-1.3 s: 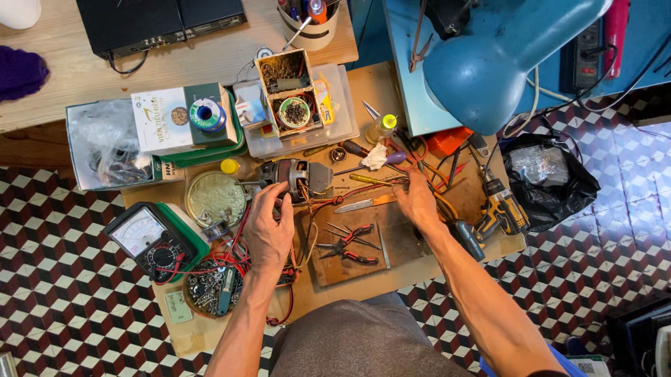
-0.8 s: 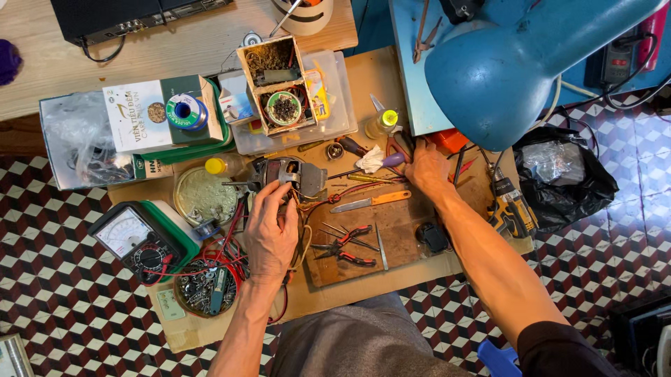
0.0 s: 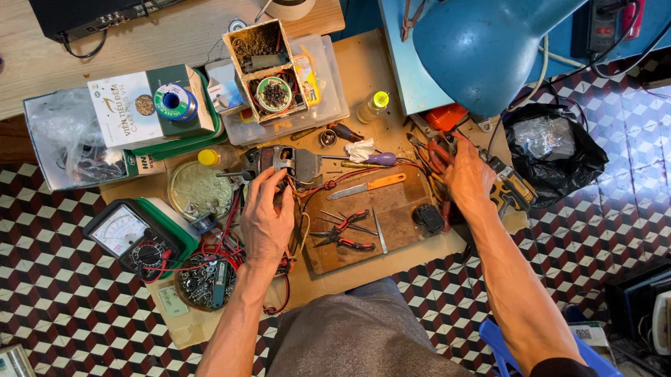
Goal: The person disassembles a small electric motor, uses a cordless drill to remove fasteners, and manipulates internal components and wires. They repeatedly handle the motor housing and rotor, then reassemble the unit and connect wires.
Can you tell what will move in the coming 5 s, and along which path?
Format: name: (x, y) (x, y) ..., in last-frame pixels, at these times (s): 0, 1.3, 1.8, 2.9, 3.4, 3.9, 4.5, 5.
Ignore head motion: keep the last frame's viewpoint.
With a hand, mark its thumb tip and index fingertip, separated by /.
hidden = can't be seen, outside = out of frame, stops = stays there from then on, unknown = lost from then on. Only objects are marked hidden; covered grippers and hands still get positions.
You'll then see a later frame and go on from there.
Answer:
cream motor wire bundle: (305, 222) (320, 230) (330, 226) stops
left hand: (290, 189)/(282, 170) (262, 283)/(259, 270) (273, 291)/(266, 269) (323, 305)/(327, 293) (333, 294)/(335, 286) (336, 293)/(336, 287) (335, 291)/(335, 285) (333, 296)/(338, 294)
right hand: (452, 166)/(462, 144) (310, 263)/(305, 272) (336, 261)/(331, 271) (352, 278)/(342, 271) (352, 277)/(342, 272) (356, 280)/(345, 272) (348, 293)/(346, 276) (350, 294)/(347, 278)

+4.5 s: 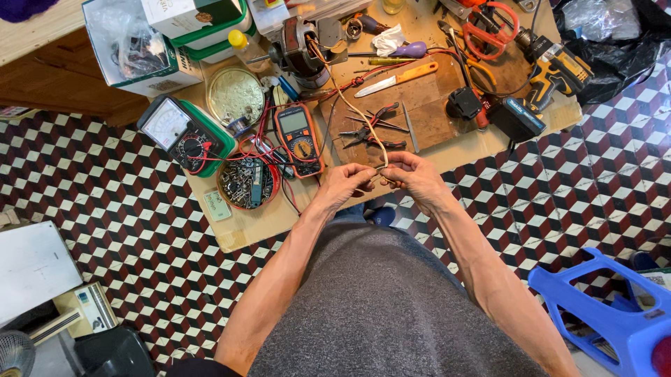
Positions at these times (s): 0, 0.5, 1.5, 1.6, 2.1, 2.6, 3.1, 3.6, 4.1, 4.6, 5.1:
cream motor wire bundle: (365, 118) (365, 122) (369, 118) (366, 124) (352, 118) (350, 116) (340, 105) (340, 105) (340, 105) (340, 105) hidden
left hand: (372, 172)/(373, 174) (370, 171)/(376, 178) (369, 165)/(373, 159) (367, 158)/(376, 140) (405, 160)/(413, 153) (396, 153)/(402, 144) (402, 116)/(395, 94) outside outside outside outside
right hand: (386, 171)/(383, 161) (387, 173)/(384, 162) (397, 160)/(390, 164) (395, 160)/(390, 168) (416, 156)/(419, 169) (416, 140)/(422, 141) (414, 42)/(415, 41) outside outside outside outside

